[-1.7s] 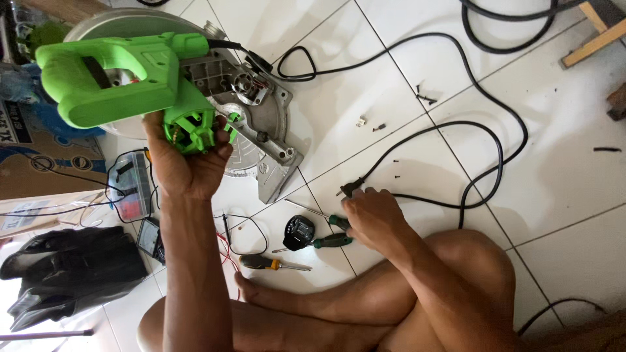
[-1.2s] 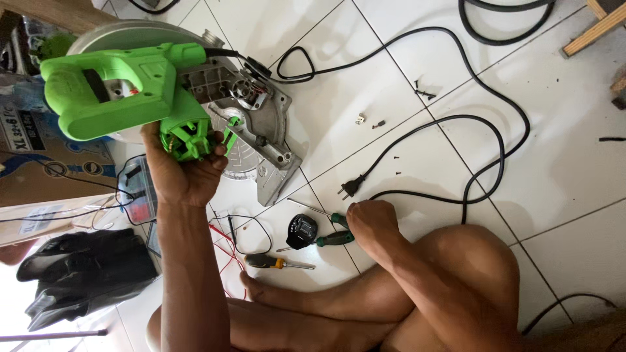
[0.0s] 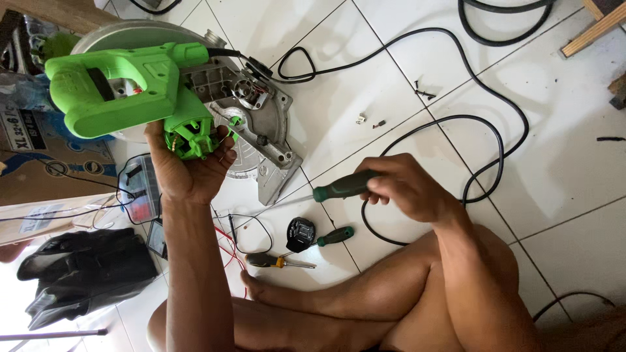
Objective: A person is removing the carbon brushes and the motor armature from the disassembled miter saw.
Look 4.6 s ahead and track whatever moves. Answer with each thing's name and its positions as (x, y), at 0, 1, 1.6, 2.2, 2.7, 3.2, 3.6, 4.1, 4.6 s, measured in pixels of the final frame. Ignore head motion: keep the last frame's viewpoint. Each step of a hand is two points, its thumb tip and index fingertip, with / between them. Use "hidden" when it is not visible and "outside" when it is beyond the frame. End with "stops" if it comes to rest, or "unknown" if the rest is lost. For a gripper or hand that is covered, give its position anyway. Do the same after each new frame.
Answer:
long green-handled screwdriver: (322, 194) (330, 176) (302, 155) (292, 188) (281, 195) (263, 200) (264, 200) (262, 197) (259, 192)
left hand: (150, 119)/(205, 126) (189, 181)/(234, 167) (205, 185)/(228, 167) (222, 156)/(235, 133) (237, 164)/(232, 141) (224, 165)/(225, 142) (226, 166)/(225, 144) (223, 166)/(223, 146) (129, 137)/(184, 111)
right hand: (370, 185)/(358, 192) (371, 163)/(351, 152) (328, 189)/(329, 159) (317, 213)/(309, 196) (313, 214)/(300, 199) (282, 227)/(286, 203) (286, 226)/(284, 202) (284, 226)/(284, 200) (265, 206)/(264, 191)

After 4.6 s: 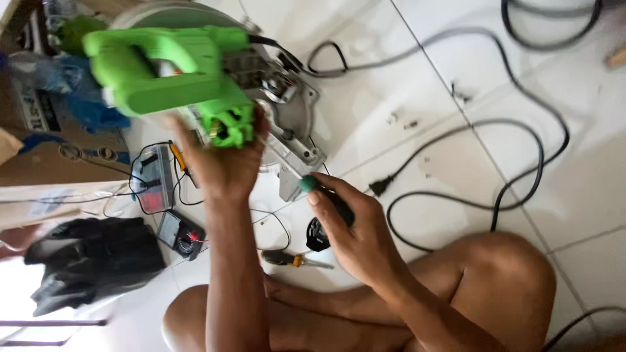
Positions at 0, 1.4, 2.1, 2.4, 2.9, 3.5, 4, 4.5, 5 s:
green and silver miter saw: (217, 93) (237, 82) stops
long green-handled screwdriver: (308, 184) (311, 183) (315, 184) (311, 185) (313, 182) (308, 182) (318, 176) stops
left hand: (171, 118)/(222, 96) (302, 193)/(299, 161) (305, 199)/(305, 180) (301, 199)/(300, 181) (299, 197)/(299, 179) (295, 198)/(291, 174) (298, 192)/(296, 170) (298, 190)/(300, 171) (301, 194)/(301, 172)
right hand: (314, 198)/(307, 184) (331, 227)/(350, 197) (331, 227)/(336, 216) (331, 229)/(334, 217) (334, 226)/(337, 211) (332, 217)/(341, 202) (344, 227)/(374, 197) (340, 211)/(344, 199) (345, 226)/(345, 211)

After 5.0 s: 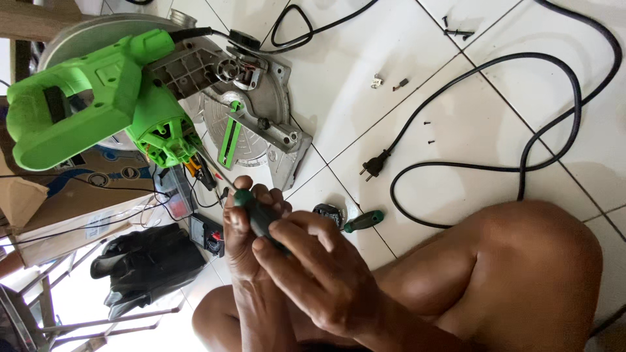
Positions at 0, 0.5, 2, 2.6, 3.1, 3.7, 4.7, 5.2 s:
long green-handled screwdriver: (244, 198) (249, 194) (251, 192) (249, 194) (253, 192) (259, 180) (281, 185) (411, 143)
left hand: (239, 217)/(246, 185) (242, 214)/(258, 180) (231, 215)/(257, 171) (242, 209)/(240, 170) (238, 191)/(239, 171) (196, 165)/(195, 141) (207, 163)/(212, 139) (336, 137)/(339, 134)
right hand: (269, 260)/(264, 244) (281, 248)/(272, 236) (283, 239)/(270, 229) (259, 242)/(255, 231) (277, 245)/(269, 235) (272, 217)/(261, 199) (297, 214)/(285, 196) (439, 183)/(430, 158)

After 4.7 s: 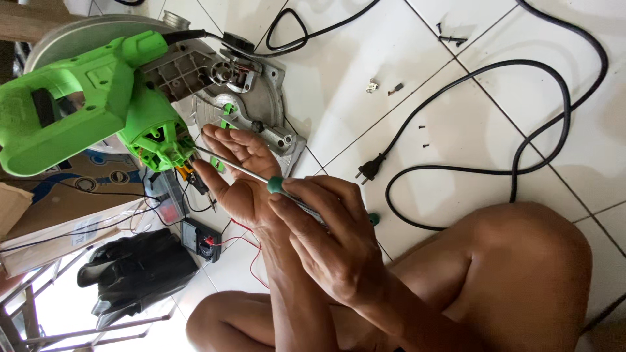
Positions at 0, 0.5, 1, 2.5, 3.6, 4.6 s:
green and silver miter saw: (153, 103) (153, 103) (153, 103) (150, 96) (122, 105) (46, 78)
long green-handled screwdriver: (276, 186) (405, 143) (498, 116) (247, 182) (236, 207) (43, 176)
left hand: (199, 165)/(204, 140) (329, 138)/(332, 135) (413, 132)/(411, 119) (110, 140)/(163, 101) (76, 129)/(128, 105) (8, 103)/(38, 63)
right hand: (292, 215)/(280, 197) (433, 183)/(424, 158) (518, 157)/(538, 128) (250, 194)/(247, 174) (241, 222)/(235, 200) (66, 175)/(24, 171)

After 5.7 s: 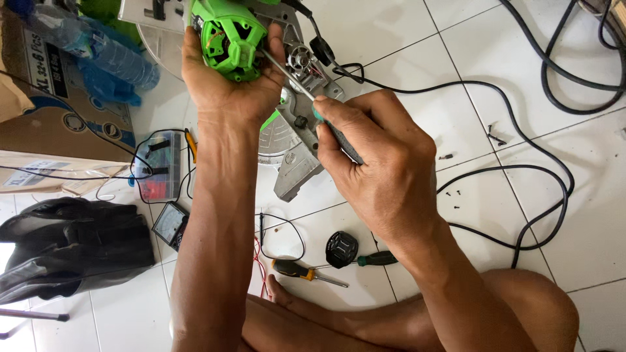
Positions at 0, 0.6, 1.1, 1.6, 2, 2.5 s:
green and silver miter saw: (238, 24) (257, 50) (262, 76) (263, 91) (257, 94) (256, 97)
long green-handled screwdriver: (321, 110) (353, 128) (365, 165) (363, 188) (365, 187) (355, 194)
left hand: (189, 29)/(242, 13) (221, 61)/(273, 52) (236, 91)/(286, 82) (236, 105)/(296, 105) (236, 108)/(297, 107) (262, 146)/(317, 136)
right hand: (329, 120)/(320, 98) (353, 136)/(345, 114) (365, 179)/(363, 150) (369, 178)/(358, 200) (382, 182)/(366, 172) (355, 198)/(350, 181)

